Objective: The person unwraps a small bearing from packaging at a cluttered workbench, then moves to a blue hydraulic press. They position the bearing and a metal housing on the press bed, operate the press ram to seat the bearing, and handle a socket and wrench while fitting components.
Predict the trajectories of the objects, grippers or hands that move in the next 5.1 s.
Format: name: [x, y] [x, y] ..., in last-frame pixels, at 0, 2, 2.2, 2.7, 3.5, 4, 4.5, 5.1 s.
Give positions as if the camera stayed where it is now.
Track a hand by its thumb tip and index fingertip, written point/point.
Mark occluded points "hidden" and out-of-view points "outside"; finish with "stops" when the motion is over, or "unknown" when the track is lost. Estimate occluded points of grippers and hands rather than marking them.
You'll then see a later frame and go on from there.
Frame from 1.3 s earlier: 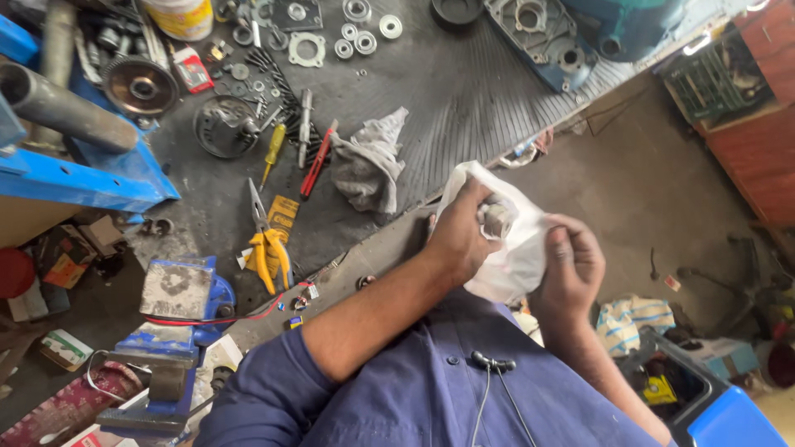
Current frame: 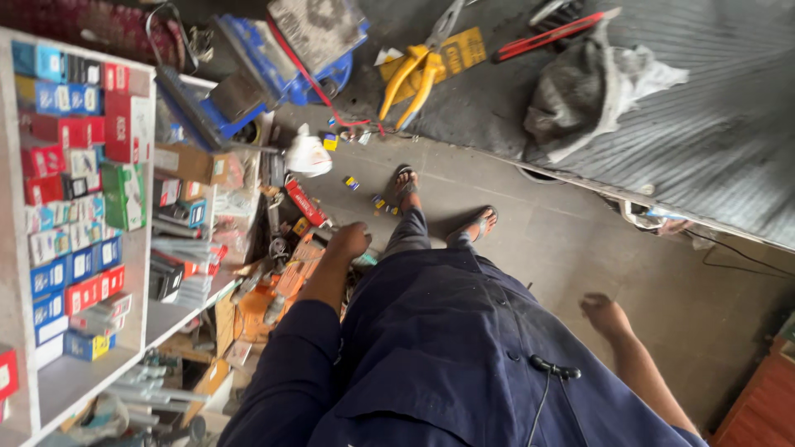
grey rag: [590, 93] [541, 64] [551, 68] [600, 137] [595, 80] hidden hidden [549, 40]
left hand: [379, 231]/[371, 222] [522, 94]/[532, 55] [541, 90]/[537, 60] [619, 152]/[611, 125] [603, 92]/[588, 34] unknown

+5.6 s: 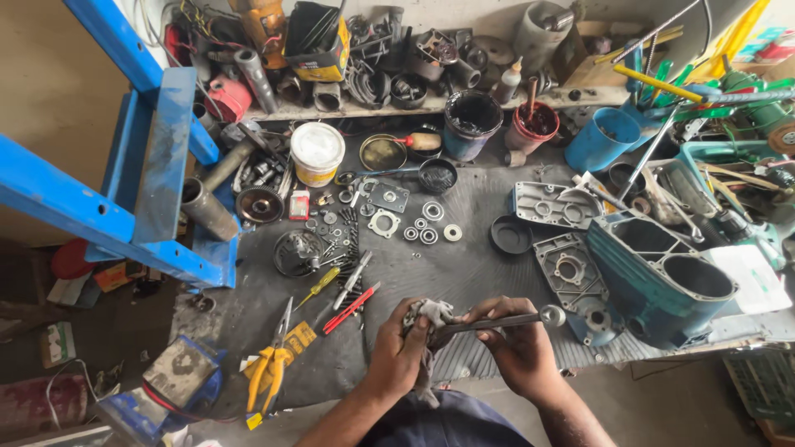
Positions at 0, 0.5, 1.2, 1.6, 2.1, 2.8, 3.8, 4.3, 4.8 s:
grey rag: [429, 335] [438, 314] [436, 340] stops
steel connecting rod: [494, 323] [521, 336] [511, 317] [453, 325] [430, 339] [449, 321] [440, 315] stops
left hand: [426, 318]/[434, 309] [433, 309]/[419, 288] [434, 321]/[443, 312] [408, 321]/[408, 312] [411, 317]/[410, 304] [261, 164]/[262, 167] [412, 281]/[406, 265] [421, 301]/[415, 289] [423, 296]/[419, 285]
right hand: [479, 334]/[491, 316] [534, 342]/[540, 328] [514, 323]/[513, 306] [470, 342]/[468, 320] [433, 340]/[429, 335] [447, 326]/[442, 325] [439, 322]/[439, 317] [433, 320]/[435, 316] [434, 317]/[431, 316]

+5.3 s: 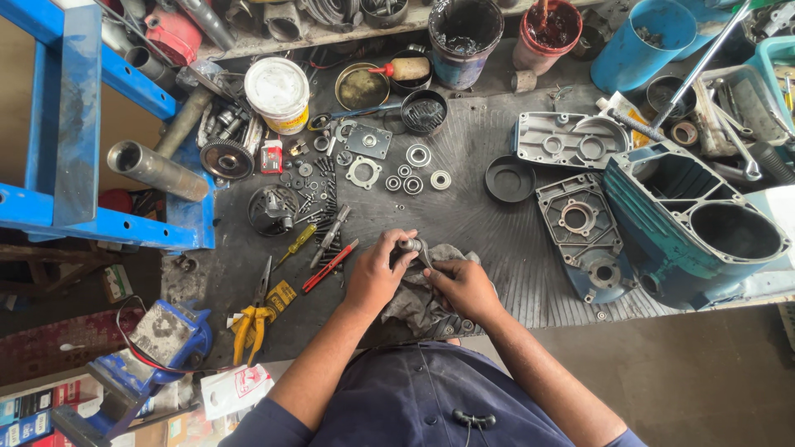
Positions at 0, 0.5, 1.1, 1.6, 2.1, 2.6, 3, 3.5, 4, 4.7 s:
steel connecting rod: [437, 281] [438, 286] [427, 288] [414, 289] [245, 435] outside [84, 429] [86, 398] [124, 408] [127, 367]
small steel socket: [409, 246] [403, 243] [366, 261] [318, 368] outside outside [46, 445] [56, 313] [38, 360] [95, 335]
left hand: [415, 253]/[403, 237] [412, 252]/[401, 231] [377, 268]/[354, 247] [320, 370]/[314, 339] outside outside [50, 445]/[43, 424] [60, 329]/[60, 296] [43, 385]/[46, 359] [85, 354]/[108, 343]
right hand: [426, 273]/[425, 279] [423, 271]/[427, 286] [420, 270]/[416, 277] [418, 280]/[411, 275] [256, 412]/[256, 397] [193, 436]/[197, 423] [111, 401]/[118, 389] [115, 378]/[127, 363] [154, 391]/[172, 370] [135, 372]/[164, 353]

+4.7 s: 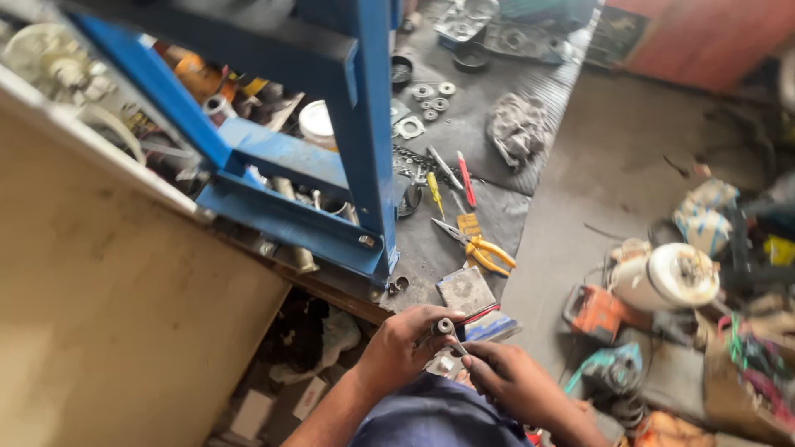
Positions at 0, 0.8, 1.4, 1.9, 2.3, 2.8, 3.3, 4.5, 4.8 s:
steel connecting rod: [465, 354] [511, 262] [438, 229] [457, 234] stops
small steel socket: [443, 327] [427, 288] [414, 272] hidden hidden hidden hidden hidden hidden
blue angle-iron bar: [292, 226] [292, 226] [292, 226] [292, 226] [292, 226] [292, 226] [292, 226] [304, 214] [299, 211]
small steel bolt: [368, 241] [368, 241] [368, 241] [368, 241] [376, 240] [386, 238] [397, 237] [430, 267] [428, 265]
left hand: [454, 341]/[456, 315] [435, 299]/[432, 288] [416, 292]/[423, 280] [232, 237]/[229, 222] [97, 4]/outside outside [230, 160]/[226, 156] [380, 265]/[400, 240] [379, 249]/[396, 231]
right hand: [466, 364]/[456, 352] [506, 273]/[509, 265] [457, 237]/[455, 221] [402, 258]/[414, 258] [404, 236]/[433, 242] [402, 228]/[427, 238] [395, 241]/[410, 241] [441, 283]/[408, 264] [434, 278]/[403, 259]

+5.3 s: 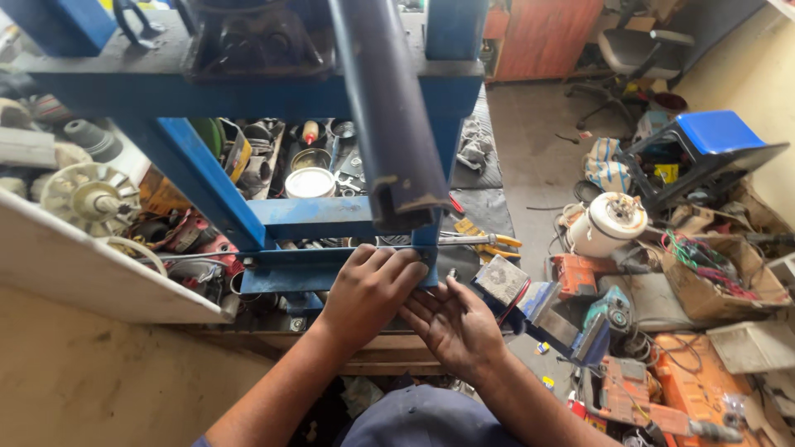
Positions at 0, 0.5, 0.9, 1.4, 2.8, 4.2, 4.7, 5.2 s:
blue angle-iron bar: [333, 269] [350, 269] [350, 269] [350, 269] [339, 265] [377, 348] [505, 409] [502, 332]
flanged steel tube: [326, 304] [326, 304] [326, 304] [326, 304] [326, 304] [326, 304] [326, 304] [310, 287]
left hand: [409, 284]/[415, 269] [275, 294]/[263, 282] [272, 264]/[239, 260] [263, 258]/[245, 266] [262, 272]/[233, 254] [300, 344]/[299, 345] [382, 357]/[383, 372] [349, 301]/[329, 316]
right hand: [452, 279]/[418, 283] [355, 332]/[330, 324] [323, 314]/[301, 308] [327, 306]/[313, 298] [287, 292]/[266, 287] [433, 356]/[433, 322] [428, 425]/[438, 356] [477, 376]/[463, 338]

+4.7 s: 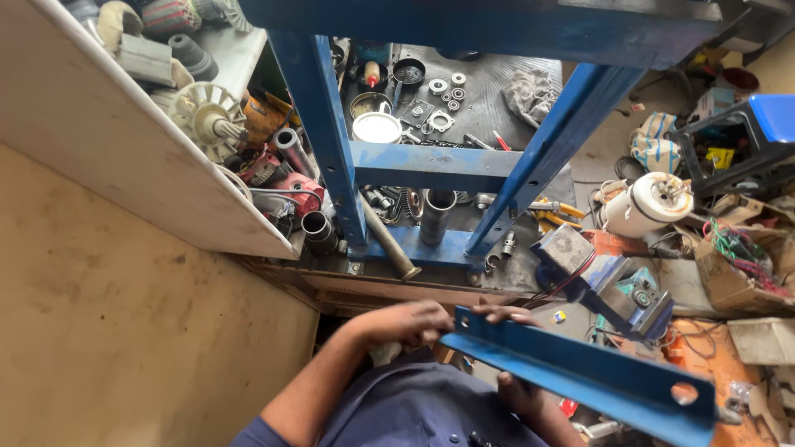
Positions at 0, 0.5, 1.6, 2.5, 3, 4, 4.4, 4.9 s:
blue angle-iron bar: [578, 370] [566, 298] [488, 338] [426, 226] [434, 216] [436, 211] stops
flanged steel tube: [386, 240] [375, 232] [402, 235] [438, 200] [433, 210] [432, 199] stops
left hand: [439, 308]/[436, 322] [405, 251]/[382, 263] [414, 278]/[399, 281] [433, 254]/[422, 241] [429, 260]/[415, 255] [436, 247]/[424, 238] [440, 243]/[429, 232] [435, 236]/[420, 228]
right hand: [499, 375]/[510, 314] [539, 337]/[525, 300] [512, 335]/[508, 306] [433, 229]/[416, 206] [434, 225]/[420, 201] [438, 222]/[424, 190] [439, 219]/[429, 197] [443, 218]/[447, 188]

